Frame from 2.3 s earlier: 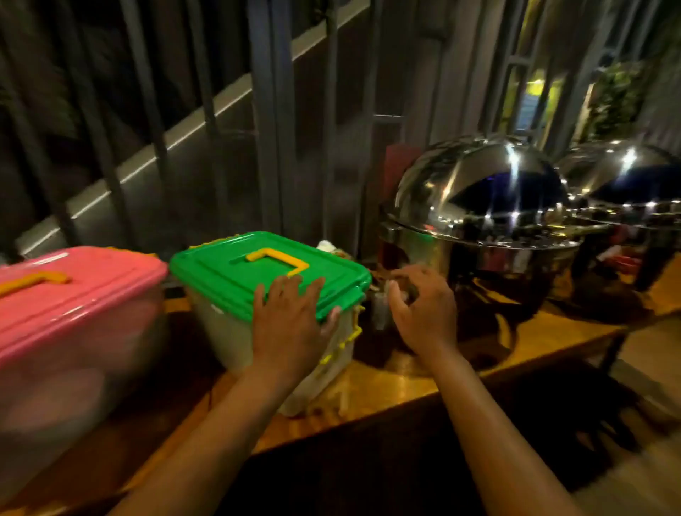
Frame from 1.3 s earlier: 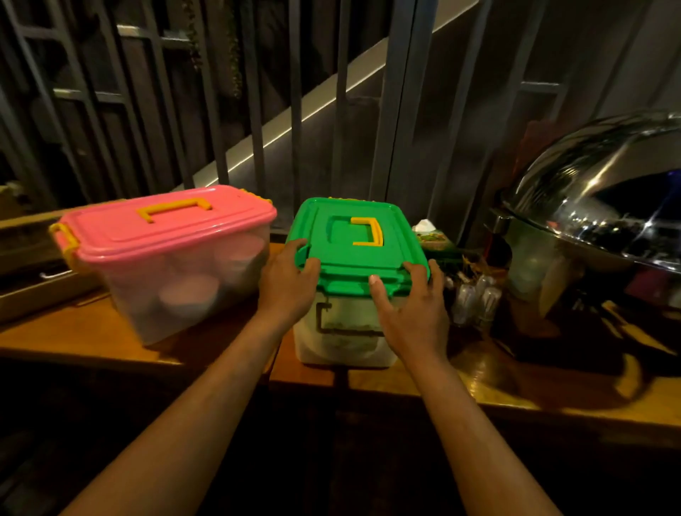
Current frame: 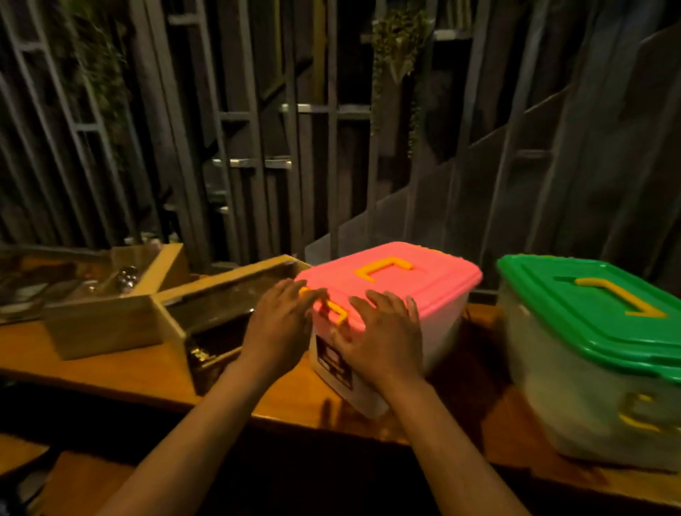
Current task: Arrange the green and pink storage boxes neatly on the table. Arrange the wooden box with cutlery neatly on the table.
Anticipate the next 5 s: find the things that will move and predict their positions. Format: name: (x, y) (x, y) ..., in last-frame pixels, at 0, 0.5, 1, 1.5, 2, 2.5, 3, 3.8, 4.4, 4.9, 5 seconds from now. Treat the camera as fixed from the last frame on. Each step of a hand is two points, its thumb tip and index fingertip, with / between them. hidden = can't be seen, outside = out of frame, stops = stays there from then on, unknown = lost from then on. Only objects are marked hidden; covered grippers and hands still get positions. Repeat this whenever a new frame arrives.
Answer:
storage box with pink lid: (388, 309) (399, 319) (449, 326) stops
wooden box with black chopsticks: (221, 319) (221, 319) (221, 319) (221, 319) (221, 319) (248, 311) (254, 316) (289, 331) (318, 331) stops
left hand: (312, 312)/(321, 287) (359, 292)/(356, 278) (416, 305)/(401, 291) (425, 306)/(407, 296) (296, 325)/(295, 306) (228, 328)/(222, 296) (222, 326)/(224, 298) (207, 308)/(206, 291) (239, 304)/(237, 288) (191, 309)/(195, 300) (156, 306)/(160, 300)
right hand: (336, 320)/(351, 300) (408, 343)/(420, 317) (498, 358)/(513, 330) (509, 362)/(519, 330) (362, 337)/(368, 309) (263, 312)/(271, 300) (266, 284)/(283, 272) (266, 338)/(301, 311) (297, 338)/(332, 312) (241, 311)/(255, 292) (206, 310)/(216, 292)

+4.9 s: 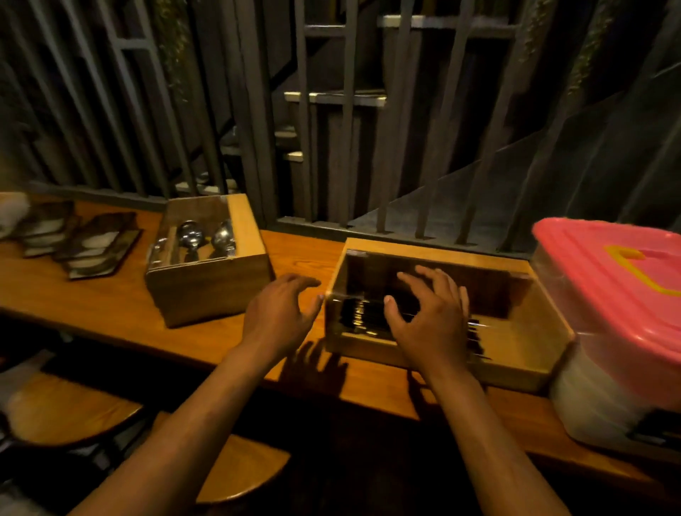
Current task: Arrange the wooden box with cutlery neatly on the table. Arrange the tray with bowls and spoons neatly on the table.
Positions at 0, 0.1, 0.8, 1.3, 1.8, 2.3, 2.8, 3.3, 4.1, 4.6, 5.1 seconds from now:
wooden box with metal ladles: (208, 259) (208, 259) (219, 255) (208, 255) (221, 257) (232, 265) (265, 280) (274, 283) (282, 284) stops
left hand: (322, 290)/(319, 277) (280, 286)/(279, 276) (97, 260)/(110, 244) (156, 257)/(145, 219) (148, 251)/(139, 219) (161, 268)/(147, 229) (185, 280)/(170, 236) (191, 280)/(178, 237) (67, 308)/(69, 287) outside (37, 252)/(48, 241)
right hand: (388, 297)/(398, 274) (347, 295)/(352, 272) (119, 272)/(159, 240) (199, 271)/(209, 244) (225, 260)/(236, 238) (212, 274)/(250, 246) (237, 289)/(282, 267) (244, 292)/(291, 268) (113, 297)/(145, 277) (23, 280)/(46, 271) (82, 267)/(85, 240)

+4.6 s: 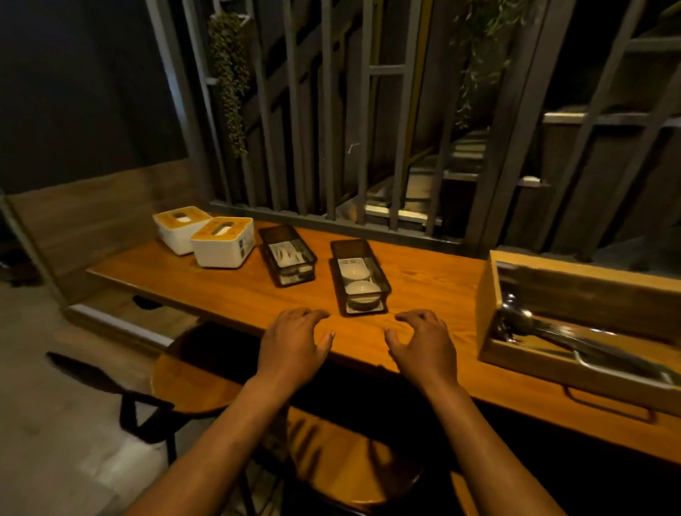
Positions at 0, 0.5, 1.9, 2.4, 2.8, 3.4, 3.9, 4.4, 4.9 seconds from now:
dark tray with small bowls: (360, 278) (356, 272) (393, 296) (423, 305) (445, 310) stops
dark tray with white spoons: (287, 255) (287, 255) (287, 255) (287, 255) (287, 255) (285, 258) (284, 264) (306, 267) (315, 271)
left hand: (333, 329)/(328, 307) (354, 286)/(352, 274) (348, 286)/(356, 276) (380, 292)/(384, 280) (319, 269)/(323, 257) (283, 278)/(292, 257) (259, 254)/(270, 240) (279, 265)/(287, 251) (282, 270)/(287, 250)
right hand: (389, 323)/(396, 313) (383, 302)/(378, 273) (401, 312)/(412, 276) (428, 314)/(442, 280) (374, 288)/(375, 261) (311, 275)/(312, 257) (251, 270)/(293, 265) (314, 279)/(326, 259) (330, 290)/(346, 259)

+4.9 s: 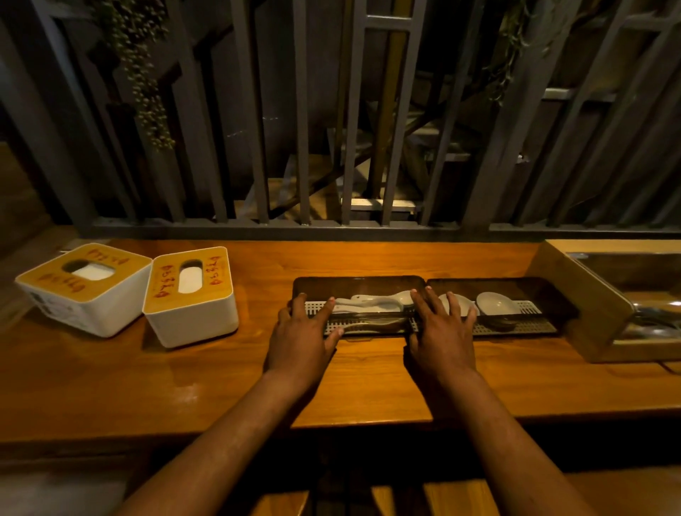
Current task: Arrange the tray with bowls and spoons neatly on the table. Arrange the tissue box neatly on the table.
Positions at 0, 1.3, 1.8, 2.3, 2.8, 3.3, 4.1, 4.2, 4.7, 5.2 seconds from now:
white tissue box with orange top: (191, 296) (196, 292) (223, 302) (240, 299) (250, 300) (256, 299) stops
white tissue box with orange top: (86, 287) (86, 287) (86, 287) (86, 287) (86, 287) (92, 285) (154, 252) (163, 242) (179, 221) (178, 224)
left hand: (340, 325)/(330, 292) (137, 316)/(142, 292) (169, 286)/(175, 274) (196, 315)/(201, 282) (184, 310)/(192, 279) (41, 306)/(53, 262) (112, 276)/(119, 235) (122, 264)/(130, 223) (145, 244)/(151, 205) (140, 246)/(151, 227)
right hand: (406, 330)/(415, 285) (189, 335)/(193, 288) (231, 312)/(227, 272) (243, 334)/(249, 294) (246, 332)/(254, 295) (53, 324)/(70, 279) (145, 286)/(154, 244) (154, 270)/(164, 229) (174, 248)/(182, 209) (176, 250)/(177, 220)

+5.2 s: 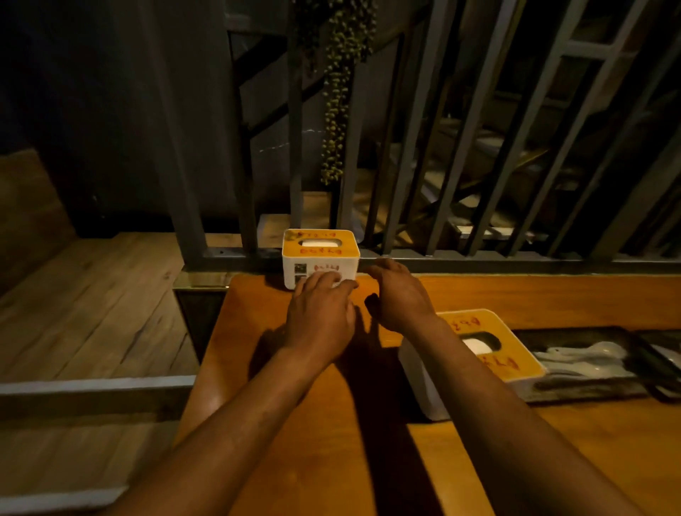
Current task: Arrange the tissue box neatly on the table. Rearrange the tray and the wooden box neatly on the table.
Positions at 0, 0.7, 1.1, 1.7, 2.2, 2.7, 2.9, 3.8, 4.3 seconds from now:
dark tray with white spoons: (585, 365) (585, 365) (585, 365) (585, 365) (585, 365) (571, 363) (569, 362) (470, 269) (469, 263)
white tissue box with orange top: (479, 360) (458, 352) (417, 300) (393, 259) stops
left hand: (357, 304)/(361, 279) (465, 421)/(466, 362) (398, 351)/(407, 298) (374, 298)/(380, 253) (454, 320)/(454, 288) (633, 397)/(608, 352) (616, 395)/(602, 353) (472, 272)/(472, 254) (465, 276)/(469, 248)
right hand: (374, 303)/(367, 267) (514, 429)/(497, 357) (443, 355)/(442, 298) (404, 294)/(413, 253) (475, 321)/(463, 291) (647, 399)/(627, 362) (642, 384)/(622, 355) (503, 300)/(497, 257) (495, 291)/(489, 250)

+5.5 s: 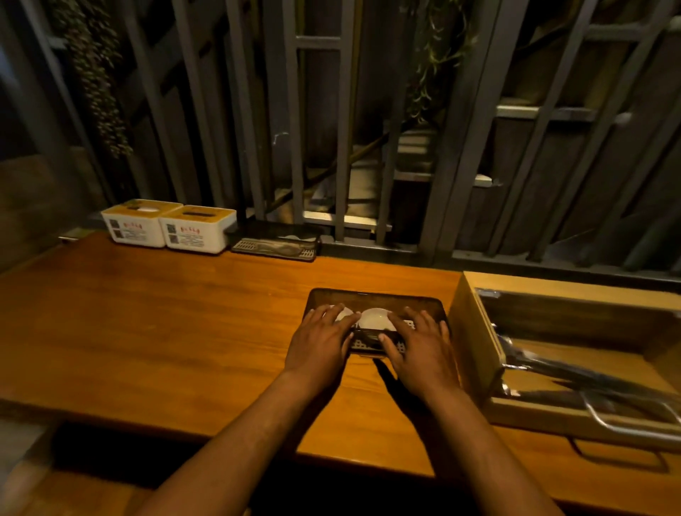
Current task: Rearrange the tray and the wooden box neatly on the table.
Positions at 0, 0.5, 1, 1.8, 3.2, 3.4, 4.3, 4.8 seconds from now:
wooden box with black chopsticks: hidden hidden hidden outside outside outside outside (668, 355)
wooden box with metal ladles: (575, 356) (575, 356) (575, 356) (575, 356) (509, 272) (506, 270) (493, 267) (493, 267)
dark tray with small bowls: (375, 321) (364, 261) (363, 249) (374, 251) stops
left hand: (353, 331)/(358, 306) (348, 265)/(351, 244) (347, 255)/(353, 233) (588, 349)/(574, 316) (498, 271)/(487, 242) (495, 269)/(483, 242) outside outside
right hand: (382, 332)/(388, 308) (367, 265)/(376, 247) (372, 274)/(376, 235) (613, 384)/(595, 333) (548, 283)/(555, 245) (543, 279)/(550, 242) outside outside

